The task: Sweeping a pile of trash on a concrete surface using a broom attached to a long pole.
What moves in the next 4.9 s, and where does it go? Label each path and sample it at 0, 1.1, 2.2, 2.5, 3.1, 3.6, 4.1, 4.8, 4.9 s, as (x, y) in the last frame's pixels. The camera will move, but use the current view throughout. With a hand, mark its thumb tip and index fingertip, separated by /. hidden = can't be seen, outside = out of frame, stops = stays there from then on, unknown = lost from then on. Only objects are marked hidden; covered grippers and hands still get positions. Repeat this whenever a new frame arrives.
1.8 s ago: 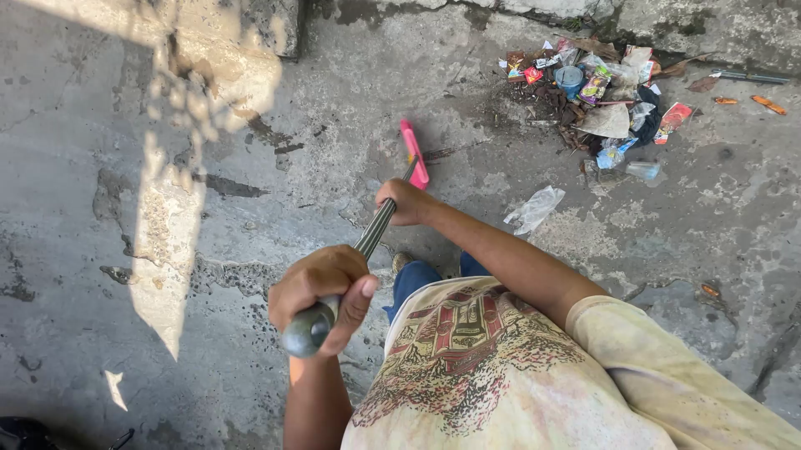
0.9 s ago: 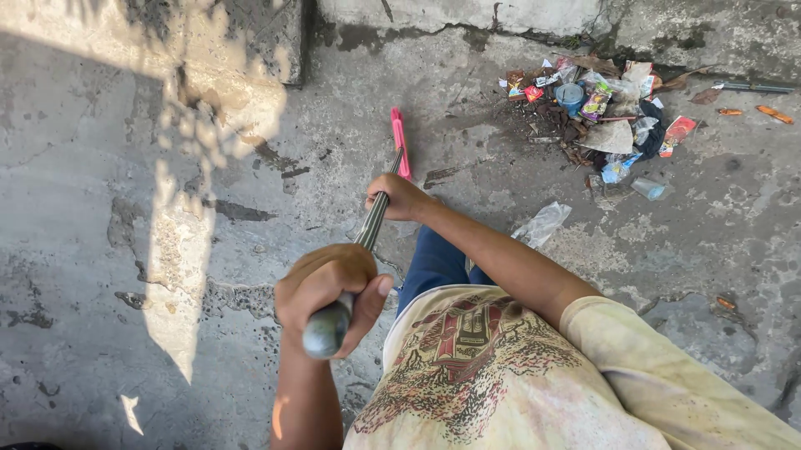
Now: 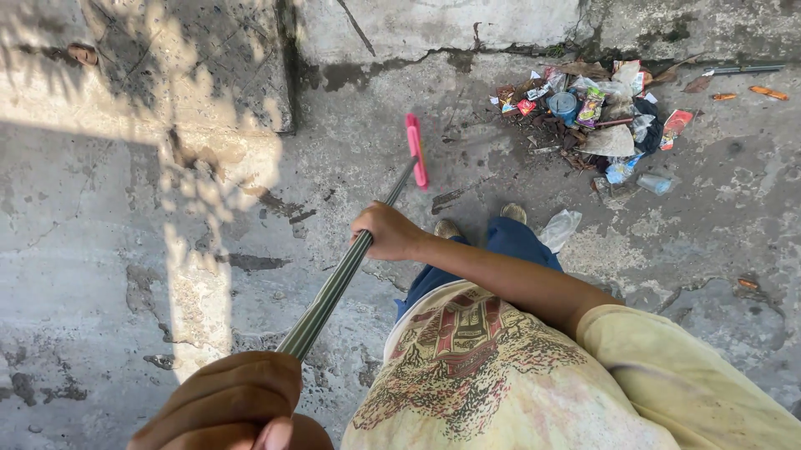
pink broom with long striped pole: (364, 239) (411, 168) (526, 147) (538, 180) (460, 204) (480, 220) (388, 213) (222, 116) (228, 96)
pile of mixed trash: (586, 116) (586, 116) (712, 135) (779, 126) (721, 135) (598, 141) (556, 155) stops
left hand: (292, 403)/(253, 420) (440, 252)/(406, 261) (578, 205)/(548, 206) (597, 299)/(550, 311) (521, 291)/(490, 303) (463, 376)/(421, 390) (307, 379)/(250, 392) (137, 204)/(91, 207) (191, 157)/(153, 153)
right hand: (352, 243)/(368, 244) (383, 167)/(402, 172) (471, 142)/(484, 151) (477, 176)/(490, 183) (419, 210)/(429, 210) (446, 218)/(457, 223) (379, 215)/(397, 217) (252, 128)/(273, 134) (249, 109)/(271, 116)

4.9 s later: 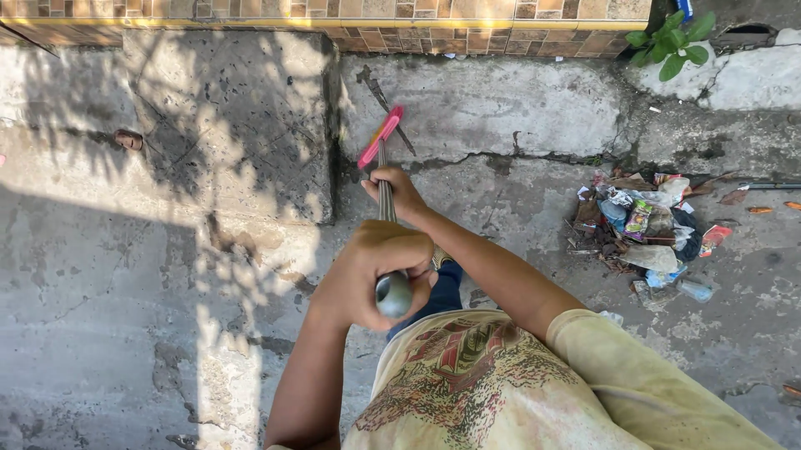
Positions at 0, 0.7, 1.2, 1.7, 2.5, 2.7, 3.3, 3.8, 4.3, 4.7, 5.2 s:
pink broom with long striped pole: (384, 190) (396, 211) (482, 239) (599, 270) (660, 273) (673, 273) (682, 265) (622, 313) (599, 368) (664, 384) (720, 352)
pile of mixed trash: (636, 228) (636, 228) (636, 228) (636, 228) outside outside (792, 228) (746, 225) (746, 225) (746, 225) (768, 233)
clear crumpled plastic bag: (611, 319) (611, 319) (611, 319) (611, 319) (611, 319) (611, 319) (611, 319) (611, 319) (611, 319) (611, 319) (669, 295)
left hand: (425, 283)/(397, 283) (382, 352)/(326, 360) (511, 326)/(482, 333) (690, 442)/outside outside outside outside outside outside outside outside
right hand: (364, 186)/(383, 192) (376, 210)/(394, 216) (447, 238)/(465, 239) (518, 254)/(538, 259) (562, 255)/(584, 262) (555, 250)/(579, 258) (591, 244)/(603, 249) (547, 292)/(560, 297) (521, 338)/(540, 342) (584, 368)/(585, 363) (639, 337)/(641, 333)

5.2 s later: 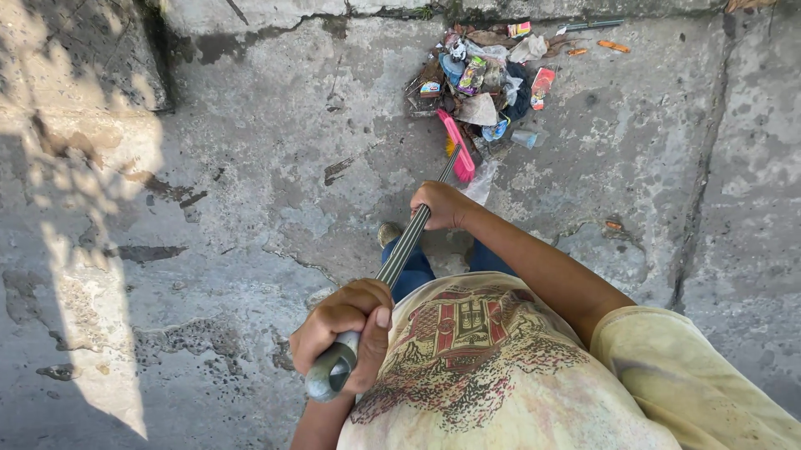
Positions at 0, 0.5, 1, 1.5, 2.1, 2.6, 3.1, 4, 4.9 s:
pink broom with long striped pole: (422, 215) (378, 252) (452, 206) (520, 174) (549, 210) (653, 153) (620, 137) (500, 162) (525, 122)
pile of mixed trash: (473, 82) (464, 68) (464, 68) (511, 42) (572, 30) (572, 30) (572, 30) (542, 52) (544, 67)
clear crumpled plastic bag: (482, 181) (542, 161) (542, 161) (542, 161) (542, 161) (716, 85) (762, 78) stops
clear bluish plastic cup: (524, 139) (524, 139) (524, 139) (719, 61) outside outside outside stops
red snack packet: (542, 86) (542, 86) (542, 86) outside outside outside outside outside (709, 7)
left hand: (383, 305)/(364, 324) (318, 374)/(290, 396) (432, 284)/(412, 304) (497, 277)/(478, 297) (680, 355)/(635, 381) (728, 225)/(706, 232) (731, 385)/(749, 358) (451, 341)/(405, 341) (518, 208)/(473, 220)
right hand: (417, 221)/(421, 217) (380, 260)/(379, 258) (439, 217)/(444, 213) (490, 181)/(501, 180) (491, 223)/(490, 220) (582, 167)/(584, 162) (520, 152)/(534, 153) (449, 172)/(453, 171) (474, 137)/(476, 133)

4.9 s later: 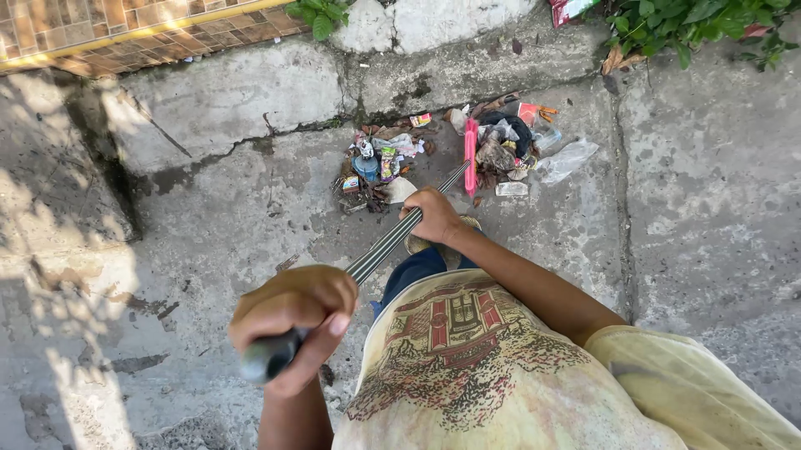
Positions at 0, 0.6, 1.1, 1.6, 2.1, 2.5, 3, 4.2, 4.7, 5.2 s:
pink broom with long striped pole: (414, 217) (415, 166) (381, 191) (363, 125) (386, 173) (415, 115) (464, 150) (437, 160) (410, 170) (300, 26)
pile of mixed trash: (444, 160) (438, 160) (436, 157) (452, 165) (452, 165) (452, 165) (452, 165) (454, 157) (433, 126) (433, 126)
left hand: (346, 317)/(319, 329) (429, 278)/(400, 272) (345, 382)/(315, 375) (391, 234)/(365, 226) (376, 350)/(351, 341) (466, 217)/(443, 208) (540, 332)/(504, 330) (487, 255)/(458, 262) (389, 420)/(353, 408) (260, 313)/(217, 304)
right hand: (404, 222)/(406, 218) (397, 152)/(412, 157) (367, 182)/(384, 189) (353, 121)/(365, 122) (379, 172)/(389, 174) (397, 120)/(409, 118) (438, 163)/(450, 163) (418, 172)/(428, 173) (398, 181)/(415, 179) (310, 43)/(328, 48)

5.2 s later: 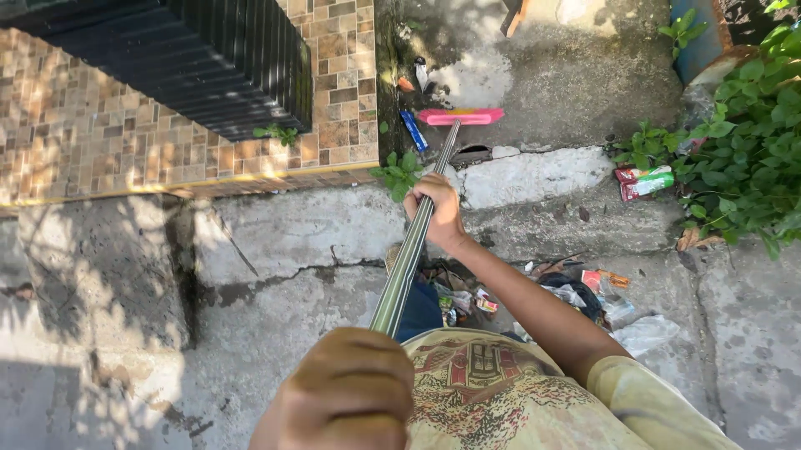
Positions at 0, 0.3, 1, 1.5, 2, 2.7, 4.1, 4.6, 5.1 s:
pink broom with long striped pole: (425, 207) (424, 170) (415, 181) (416, 220) (444, 149) (388, 224) (417, 270) (450, 225) (469, 221)
pile of mixed trash: (511, 300) (511, 300) (511, 300) (511, 300) (511, 300) (511, 300) (459, 261) (467, 254) (467, 254)
long blue wrapper: (413, 130) (422, 129) (440, 169) (460, 213) (460, 213) (460, 213) (464, 214) (499, 186) (499, 186)
left hand: (413, 430)/(387, 417) (418, 282)/(398, 280) (399, 354)/(350, 361) (313, 361)/(291, 352) (413, 246)/(394, 242) (359, 362)/(340, 355) (391, 343)/(372, 350) (459, 302)/(448, 300) (467, 342)/(441, 337)
right hand: (409, 197)/(422, 202) (414, 164)/(423, 167) (398, 187)/(412, 193) (401, 231)/(417, 233) (433, 156)/(449, 158) (372, 232)/(390, 235) (407, 285)/(421, 283) (432, 230)/(444, 233) (446, 229)/(460, 235)

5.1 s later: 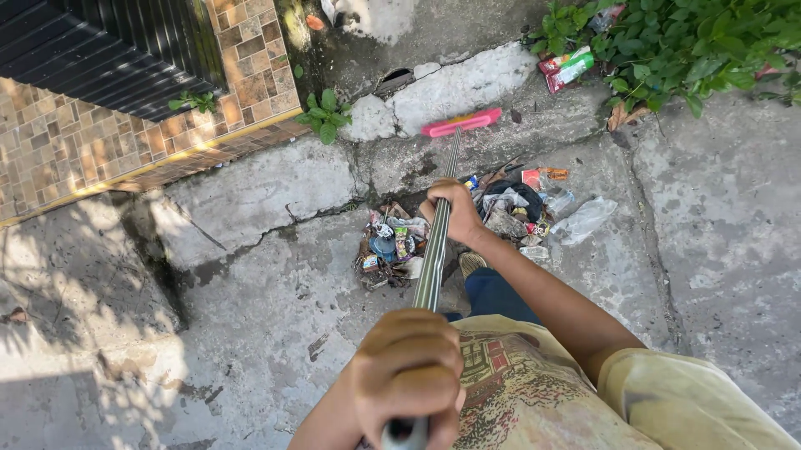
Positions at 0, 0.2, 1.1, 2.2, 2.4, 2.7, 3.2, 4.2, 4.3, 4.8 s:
pink broom with long striped pole: (443, 209) (458, 205) (484, 242) (589, 205) (617, 167) (632, 98) (639, 151) (615, 105) (611, 92) (610, 136)
pile of mixed trash: (453, 229) (453, 229) (470, 226) (511, 193) stops
long blue wrapper: (469, 184) (469, 184) (478, 195) (518, 162) stops
red and green wrapper: (567, 67) (567, 67) (567, 67) (567, 67) (567, 67) (567, 67) (576, 143) hidden hidden hidden
left hand: (460, 389)/(430, 393) (461, 317)/(445, 319) (502, 408)/(495, 397) (720, 395)/(689, 374) (746, 371)/(727, 347) (701, 204)/(693, 199) (749, 293)/(737, 279) (708, 239)/(698, 232) (691, 210)/(665, 205) (701, 257)/(700, 256)
right hand: (426, 207)/(443, 210) (443, 202)/(456, 203) (462, 239)/(476, 240) (534, 214)/(546, 215) (554, 178)/(572, 183) (584, 105)/(592, 111) (572, 169)/(590, 171) (557, 129)/(570, 135) (562, 114)/(571, 116) (555, 157)/(569, 158)

